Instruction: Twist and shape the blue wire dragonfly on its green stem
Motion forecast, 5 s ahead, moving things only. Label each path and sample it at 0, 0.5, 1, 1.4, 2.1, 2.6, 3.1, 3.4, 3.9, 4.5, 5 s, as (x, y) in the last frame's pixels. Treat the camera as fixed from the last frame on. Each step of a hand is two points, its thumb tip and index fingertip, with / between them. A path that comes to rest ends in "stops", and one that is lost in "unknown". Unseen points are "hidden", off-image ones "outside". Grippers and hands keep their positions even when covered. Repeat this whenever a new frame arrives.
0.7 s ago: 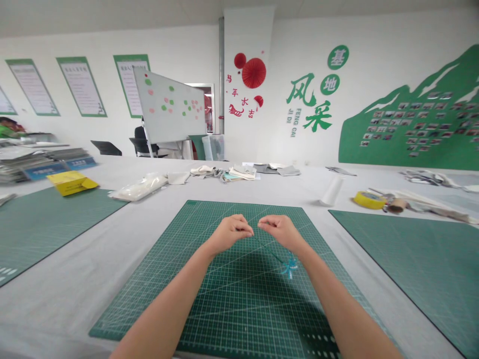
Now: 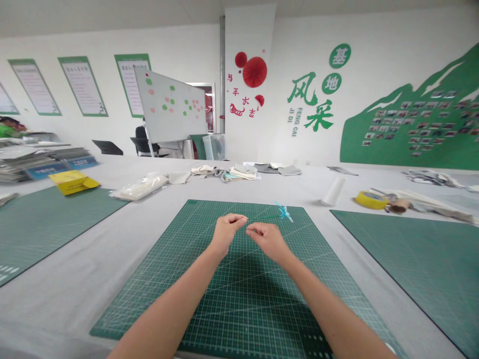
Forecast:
blue wire dragonfly on green stem: (283, 212) (285, 236) (288, 265) (294, 234) (270, 199) (274, 201) (286, 213) (284, 211) (272, 197) (285, 214) (283, 211)
left hand: (245, 220)/(247, 220) (248, 226)/(251, 230) (254, 235)/(258, 239) (251, 226)/(253, 227) (245, 218)/(245, 215) (245, 217)/(245, 215) (248, 221)/(250, 221) (248, 219)/(249, 219) (245, 218)/(244, 216) (252, 225)/(253, 225) (252, 225)/(254, 225)
right hand: (249, 231)/(247, 237) (253, 227)/(249, 230) (262, 224)/(260, 229) (257, 227)/(256, 233) (249, 233)/(249, 238) (265, 225)/(262, 217) (246, 229)/(244, 224) (247, 227)/(246, 236) (258, 220)/(252, 215) (256, 224)/(254, 233) (257, 226)/(259, 236)

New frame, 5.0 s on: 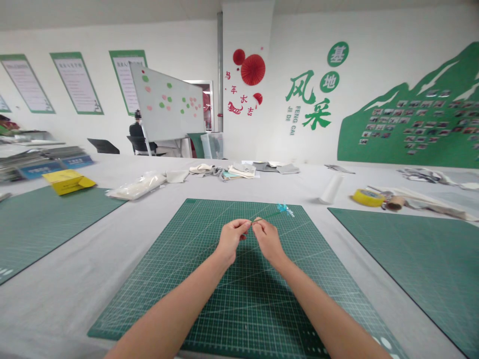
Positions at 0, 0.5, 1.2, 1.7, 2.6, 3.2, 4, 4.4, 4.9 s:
blue wire dragonfly on green stem: (282, 209) (286, 206) (270, 193) (275, 204) (288, 269) (280, 210) (285, 258) (299, 240) (278, 208)
left hand: (252, 224)/(253, 224) (253, 224)/(256, 228) (246, 220)/(248, 223) (245, 222)/(247, 227) (249, 234)/(253, 240) (246, 221)/(248, 225) (251, 231)/(254, 236) (253, 227)/(256, 230) (247, 222)/(248, 224)
right hand: (256, 224)/(258, 235) (258, 217)/(261, 231) (253, 219)/(251, 226) (254, 225)/(251, 228) (257, 234)/(257, 237) (251, 225)/(251, 230) (256, 230)/(256, 234) (259, 228)/(259, 231) (252, 224)/(249, 230)

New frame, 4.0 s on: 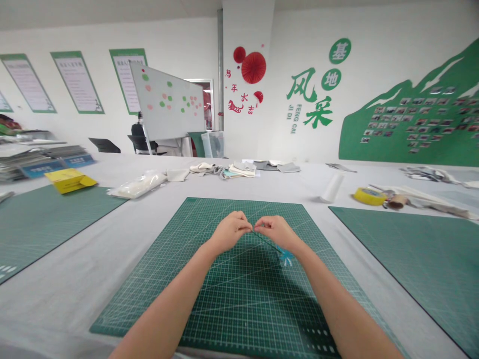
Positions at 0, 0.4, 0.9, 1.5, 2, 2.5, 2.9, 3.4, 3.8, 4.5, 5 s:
blue wire dragonfly on green stem: (285, 256) (298, 238) (278, 207) (279, 220) (287, 228) (295, 237) (279, 207) (279, 220) (280, 254) (284, 211) (281, 222)
left hand: (251, 229)/(254, 235) (253, 226)/(256, 229) (247, 221)/(248, 222) (245, 222)/(250, 223) (251, 228)/(256, 231) (250, 225)/(253, 226) (242, 215)/(245, 216) (242, 218)/(245, 220) (251, 226)/(255, 230) (244, 216)/(247, 216) (244, 219)/(247, 221)
right hand: (256, 228)/(256, 232) (259, 226)/(259, 230) (252, 223)/(249, 228) (254, 224)/(250, 225) (260, 218)/(258, 220) (260, 220)/(261, 224) (248, 228)/(242, 232) (249, 230)/(243, 231) (261, 219)/(256, 219) (252, 226)/(252, 230) (251, 226)/(248, 230)

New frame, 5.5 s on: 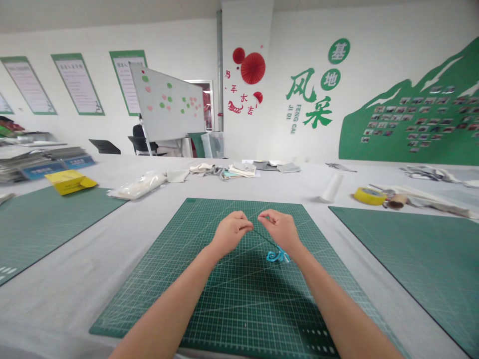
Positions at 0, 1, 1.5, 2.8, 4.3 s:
blue wire dragonfly on green stem: (278, 255) (281, 223) (276, 259) (284, 230) (299, 246)
left hand: (251, 227)/(255, 232) (242, 219)/(245, 222) (251, 228)/(254, 234) (246, 223)/(249, 225) (251, 227)/(253, 231)
right hand: (261, 218)/(259, 220) (248, 231)/(246, 236) (258, 221)/(254, 224) (250, 228)/(246, 230) (256, 228)/(259, 230)

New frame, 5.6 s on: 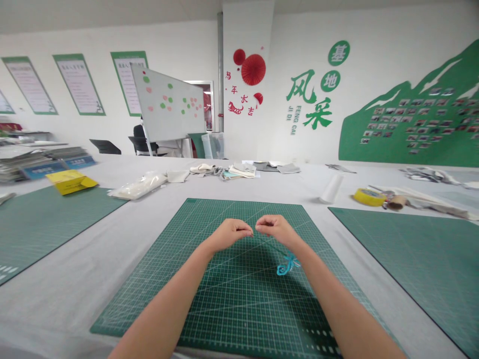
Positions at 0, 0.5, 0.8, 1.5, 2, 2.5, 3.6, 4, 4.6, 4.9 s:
blue wire dragonfly on green stem: (288, 261) (299, 245) (283, 208) (287, 226) (289, 241) (279, 265) (283, 214) (286, 230) (281, 267) (295, 236)
left hand: (250, 233)/(254, 238) (249, 225)/(252, 230) (245, 217)/(248, 221) (248, 225)/(252, 231) (248, 226)/(248, 235) (248, 230)/(250, 236) (249, 222)/(250, 227) (247, 225)/(250, 232) (248, 230)/(250, 234) (250, 224)/(251, 227)

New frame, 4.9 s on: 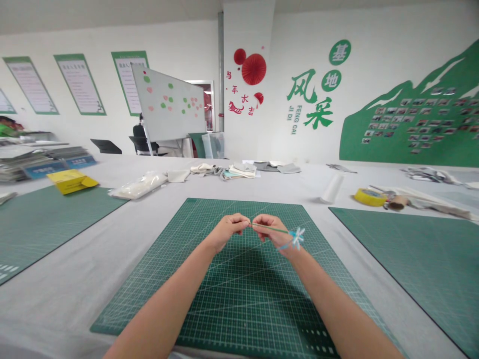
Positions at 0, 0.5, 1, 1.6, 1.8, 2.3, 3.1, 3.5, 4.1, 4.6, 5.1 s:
blue wire dragonfly on green stem: (295, 236) (286, 207) (279, 200) (268, 191) (273, 196) (273, 197) (266, 192) (262, 190) (263, 190) (261, 189) (267, 194)
left hand: (249, 224)/(251, 227) (249, 221)/(251, 223) (248, 225)/(251, 228) (252, 227)/(253, 227) (250, 227)/(252, 228) (250, 227)/(250, 230) (250, 226)/(253, 221) (250, 224)/(251, 222) (248, 219)/(247, 221) (242, 215)/(243, 218) (245, 216)/(243, 218)

